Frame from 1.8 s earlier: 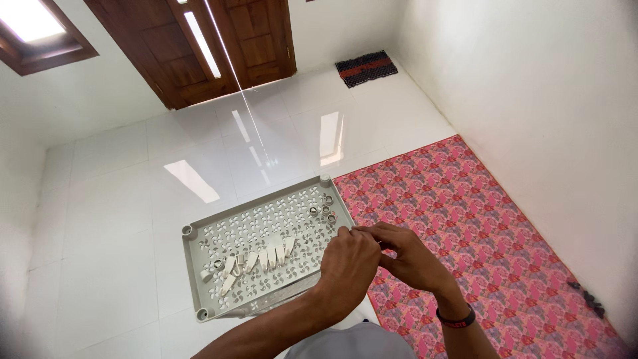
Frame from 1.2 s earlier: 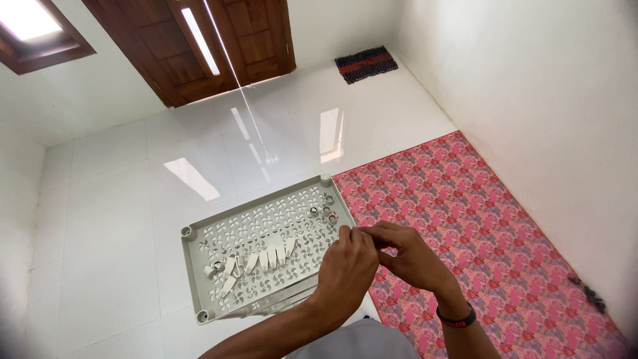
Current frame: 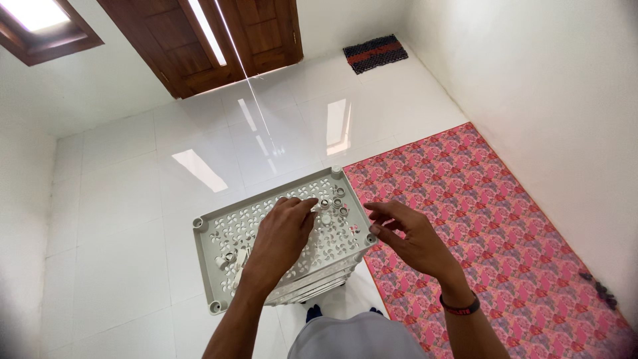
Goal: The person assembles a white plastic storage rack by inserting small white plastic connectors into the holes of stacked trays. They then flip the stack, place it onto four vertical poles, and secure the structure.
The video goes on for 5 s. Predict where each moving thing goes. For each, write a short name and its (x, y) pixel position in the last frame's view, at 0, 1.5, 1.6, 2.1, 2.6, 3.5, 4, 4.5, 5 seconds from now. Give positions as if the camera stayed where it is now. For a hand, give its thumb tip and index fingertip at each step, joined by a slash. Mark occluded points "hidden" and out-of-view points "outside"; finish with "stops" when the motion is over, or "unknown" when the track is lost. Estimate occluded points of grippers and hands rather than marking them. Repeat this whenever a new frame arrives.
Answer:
left hand: (313, 215)/(314, 201) (321, 181)/(321, 178) (322, 181)/(322, 176) (324, 189)/(327, 179) (322, 183)/(326, 175) (314, 183)/(322, 177) (304, 208)/(308, 203) (258, 206)/(263, 197) (209, 238)/(217, 236)
right hand: (371, 227)/(364, 206) (334, 184)/(335, 175) (334, 184)/(334, 174) (333, 185)/(334, 177) (335, 185)/(337, 175) (336, 183)/(339, 177) (335, 177)/(337, 162) (348, 189)/(347, 177) (351, 196)/(354, 182)

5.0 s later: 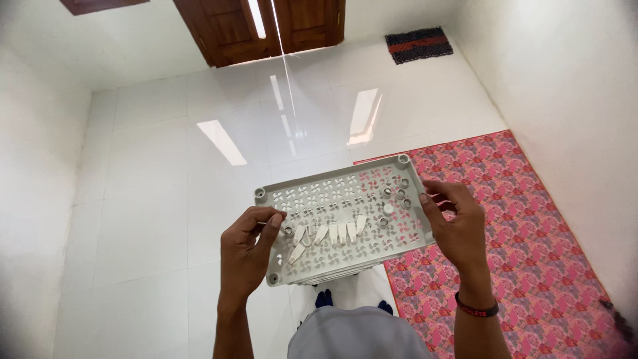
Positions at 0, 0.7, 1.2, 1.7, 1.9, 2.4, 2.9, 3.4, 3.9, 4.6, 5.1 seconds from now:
white perforated plastic tray with small parts: (344, 219) (344, 219) (344, 219) (344, 220) (339, 220) (337, 216) (334, 220) (325, 223) (314, 230) (334, 232) (340, 229)
left hand: (277, 218)/(283, 217) (241, 266)/(244, 256) (268, 284)/(273, 263) (281, 276)/(291, 265) (281, 274)/(289, 262) (290, 275)/(293, 260) (290, 274)/(296, 268) (277, 277)/(289, 267) (237, 251)/(253, 237) (252, 199)/(268, 191) (263, 205)/(270, 199)
right hand: (423, 195)/(427, 181) (333, 266)/(330, 252) (310, 289)/(302, 275) (274, 295)/(269, 277) (266, 290)/(260, 268) (264, 284)/(259, 266) (271, 285)/(256, 270) (265, 288)/(256, 268) (258, 275)/(256, 252) (250, 206)/(266, 192) (253, 201)/(287, 203)

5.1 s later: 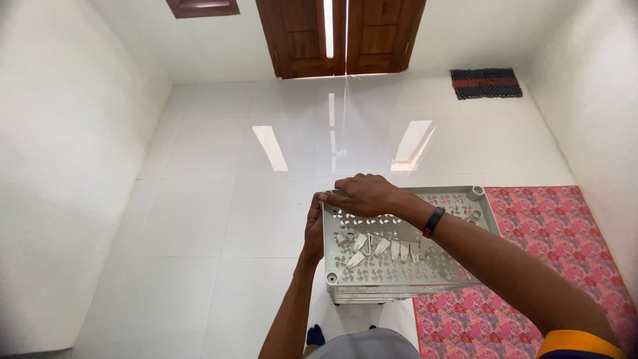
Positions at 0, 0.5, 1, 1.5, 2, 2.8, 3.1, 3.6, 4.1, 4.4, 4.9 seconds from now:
white perforated plastic tray with small parts: (411, 236) (412, 236) (414, 236) (412, 234) (398, 237) (398, 237) (398, 237) (398, 237) (398, 237) (398, 237) (390, 241)
left hand: (327, 204)/(334, 199) (328, 200)/(335, 200) (320, 197)/(338, 197) (315, 200)/(331, 193) (325, 196)/(326, 192) (437, 238)/(428, 233) (443, 247)/(434, 241) (451, 244)/(440, 238) (520, 211)/(502, 208) (521, 191)/(503, 193) (511, 216)/(480, 176)
right hand: (323, 197)/(350, 206) (322, 196)/(350, 208) (325, 195)/(350, 205) (332, 187)/(343, 197) (360, 188)/(357, 184) (473, 189)/(456, 182) (481, 203)/(466, 195) (493, 202)/(479, 192) (503, 189)/(488, 183) (489, 194)/(470, 188) (469, 200)/(447, 195)

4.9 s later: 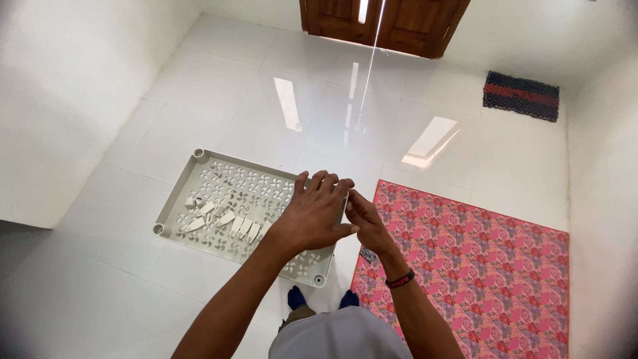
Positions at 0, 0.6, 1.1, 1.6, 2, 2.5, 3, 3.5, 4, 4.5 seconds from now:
white perforated plastic tray with small parts: (254, 215) (261, 216) (265, 216) (264, 215) (263, 217) (257, 211) (246, 208) (246, 208) (227, 205) (224, 205)
left hand: (355, 231)/(348, 183) (352, 213)/(351, 185) (357, 205)/(355, 195) (358, 206)/(351, 194) (374, 209)/(350, 193) (361, 207)/(344, 189) (296, 236)/(294, 225) (280, 290)/(283, 289) (299, 273)/(304, 261) (297, 265)/(306, 257)
right hand: (348, 204)/(336, 193) (345, 206)/(339, 188) (341, 201)/(339, 193) (349, 205)/(345, 189) (352, 206)/(350, 185) (356, 204)/(352, 184) (346, 234)/(353, 210) (310, 275)/(304, 267) (282, 286)/(283, 276) (282, 287)/(279, 274)

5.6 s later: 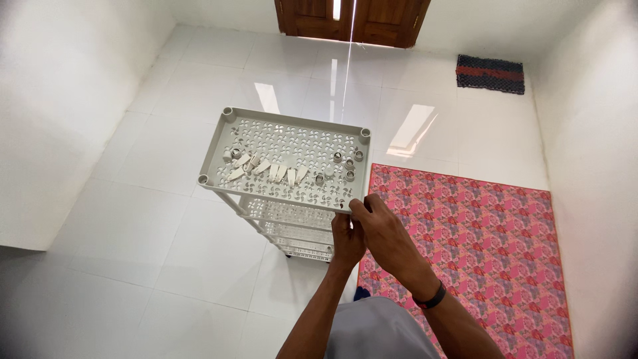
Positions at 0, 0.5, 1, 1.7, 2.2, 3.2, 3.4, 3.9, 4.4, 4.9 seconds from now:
white perforated plastic tray with small parts: (286, 160) (287, 162) (289, 163) (302, 168) (302, 168) (291, 153) stops
left hand: (361, 213)/(361, 211) (358, 210)/(364, 207) (339, 216)/(337, 196) (266, 228)/(289, 235) (201, 182)/(221, 185) (222, 148)/(234, 138) (222, 146)/(238, 138) stops
right hand: (361, 220)/(354, 208) (370, 223)/(356, 206) (360, 221)/(360, 207) (394, 190)/(389, 170) (410, 164)/(403, 142) (403, 177)/(396, 165) (397, 175)/(390, 165) (386, 180)/(384, 167) (388, 182)/(388, 170) (391, 176)/(390, 165)

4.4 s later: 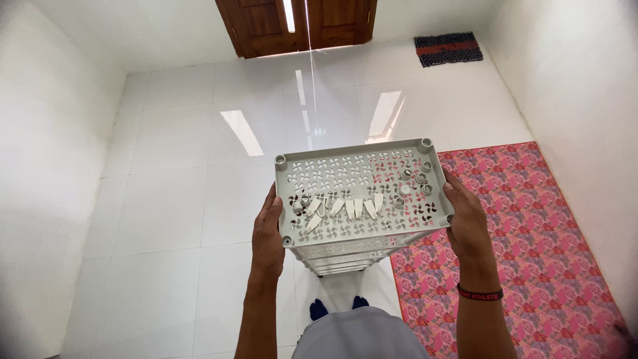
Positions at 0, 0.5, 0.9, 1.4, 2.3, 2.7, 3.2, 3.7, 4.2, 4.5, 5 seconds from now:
white perforated plastic tray with small parts: (360, 193) (361, 190) (368, 191) (382, 197) (323, 289) (248, 333) (219, 339) (229, 321) (222, 280) (214, 254) (211, 240)
left hand: (277, 199)/(280, 183) (275, 200)/(280, 183) (269, 205)/(276, 185) (275, 231)/(272, 208) (224, 338)/(234, 310) outside/(181, 354) outside (177, 356)/(185, 350) (172, 303)/(179, 299) (170, 273)/(178, 274) (171, 257)/(177, 256)
right hand: (448, 185)/(437, 172) (452, 180)/(439, 167) (464, 188)/(449, 167) (475, 176)/(450, 164) (403, 227)/(386, 215) (328, 262)/(317, 253) (275, 275)/(278, 267) (282, 267)/(284, 261) (281, 250)/(280, 241) (273, 234)/(273, 225) (266, 232)/(268, 226)

